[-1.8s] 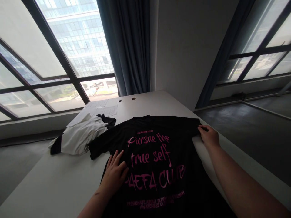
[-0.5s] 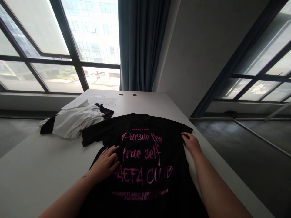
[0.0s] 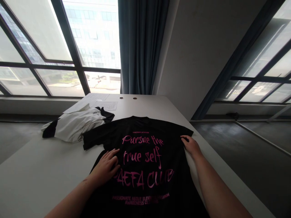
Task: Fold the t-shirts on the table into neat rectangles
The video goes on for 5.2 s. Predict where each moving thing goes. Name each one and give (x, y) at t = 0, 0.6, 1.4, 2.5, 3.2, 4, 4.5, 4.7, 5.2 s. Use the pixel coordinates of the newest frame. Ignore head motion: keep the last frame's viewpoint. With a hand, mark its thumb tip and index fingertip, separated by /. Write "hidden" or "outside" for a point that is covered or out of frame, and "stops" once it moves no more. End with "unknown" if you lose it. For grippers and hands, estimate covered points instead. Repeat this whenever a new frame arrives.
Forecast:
right hand: (183, 139)/(181, 137) (183, 139)/(181, 138) (190, 139)/(192, 141) unknown

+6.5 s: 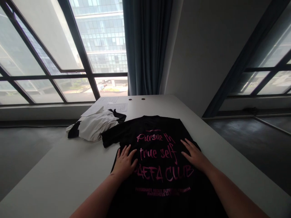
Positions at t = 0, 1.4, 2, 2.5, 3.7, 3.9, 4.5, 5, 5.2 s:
black t-shirt with pink lettering: (159, 163) (154, 166) (155, 165) (156, 165) (154, 165) (152, 164) (153, 166) (155, 164) (155, 165)
left hand: (135, 159)/(136, 150) (109, 137)/(105, 137) (109, 128)/(105, 121) (126, 125)/(126, 117) (138, 126)/(133, 123) (136, 124)/(131, 121) (139, 124)/(133, 119) (144, 128)/(140, 124) (143, 128)/(141, 128)

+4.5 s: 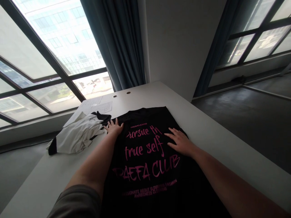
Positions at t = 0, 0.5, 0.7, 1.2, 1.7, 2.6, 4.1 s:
black t-shirt with pink lettering: (145, 161) (146, 160) (146, 161) (145, 159) (146, 160) (147, 162) (145, 169)
left hand: (124, 122)/(118, 118) (129, 126)/(124, 122) (127, 126)/(126, 126) (127, 125)/(127, 122) (120, 124)/(118, 121) (123, 150)/(122, 140) (90, 192)/(91, 195)
right hand: (168, 143)/(165, 134) (168, 143)/(165, 134) (168, 143)/(165, 134) (168, 143)/(165, 134) (171, 134)/(168, 127) (169, 137)/(168, 129) (203, 167)/(198, 160)

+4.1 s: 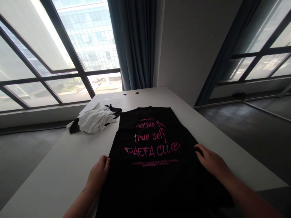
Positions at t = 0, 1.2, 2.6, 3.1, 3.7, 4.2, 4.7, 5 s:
black t-shirt with pink lettering: (152, 148) (153, 154) (153, 152) (152, 151) (153, 141) (152, 138) (152, 135) (152, 134)
left hand: (109, 159)/(108, 162) (105, 189)/(103, 187) (123, 123)/(123, 123) (125, 121)/(124, 118) (127, 114)/(126, 112) (127, 113)/(126, 113) (124, 134)/(124, 127) (125, 162)/(129, 150)

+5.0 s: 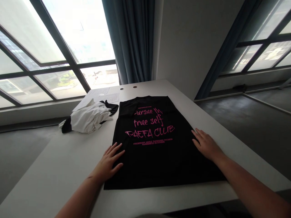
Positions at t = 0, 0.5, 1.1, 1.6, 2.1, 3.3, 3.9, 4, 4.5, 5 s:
left hand: (122, 164)/(126, 151) (142, 145)/(143, 137) (140, 144)/(141, 135) (138, 142)/(136, 132) (136, 139)/(132, 131) unknown
right hand: (194, 140)/(192, 131) (150, 153)/(148, 139) (168, 150)/(169, 138) (177, 142)/(177, 133) (173, 138)/(172, 130) (125, 119)/(123, 115) (130, 120)/(128, 115) (128, 119)/(127, 115) (128, 118)/(126, 115) (125, 119)/(125, 114)

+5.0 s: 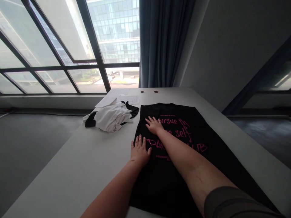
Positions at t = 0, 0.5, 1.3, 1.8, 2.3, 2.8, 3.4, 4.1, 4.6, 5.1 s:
black t-shirt with pink lettering: (177, 145) (178, 146) (175, 142) (185, 146) (188, 147) (188, 148) (192, 148) (184, 150) (191, 151) (188, 151)
left hand: (150, 148)/(144, 138) (130, 175)/(129, 168) (130, 189)/(134, 179) (153, 201)/(157, 187) (167, 183)/(170, 165) (162, 174)/(164, 158) (159, 175)/(161, 164) (148, 174)/(149, 168) (257, 213)/(271, 207) (262, 215)/(269, 217)
right hand: (146, 125)/(146, 119) (149, 124)/(147, 122) (139, 112)/(139, 110) (156, 106)/(155, 107) (164, 115)/(163, 112) (163, 116)/(163, 113) (236, 142)/(229, 140) (231, 142)/(225, 140) (234, 140)/(227, 139) (225, 139)/(217, 135)

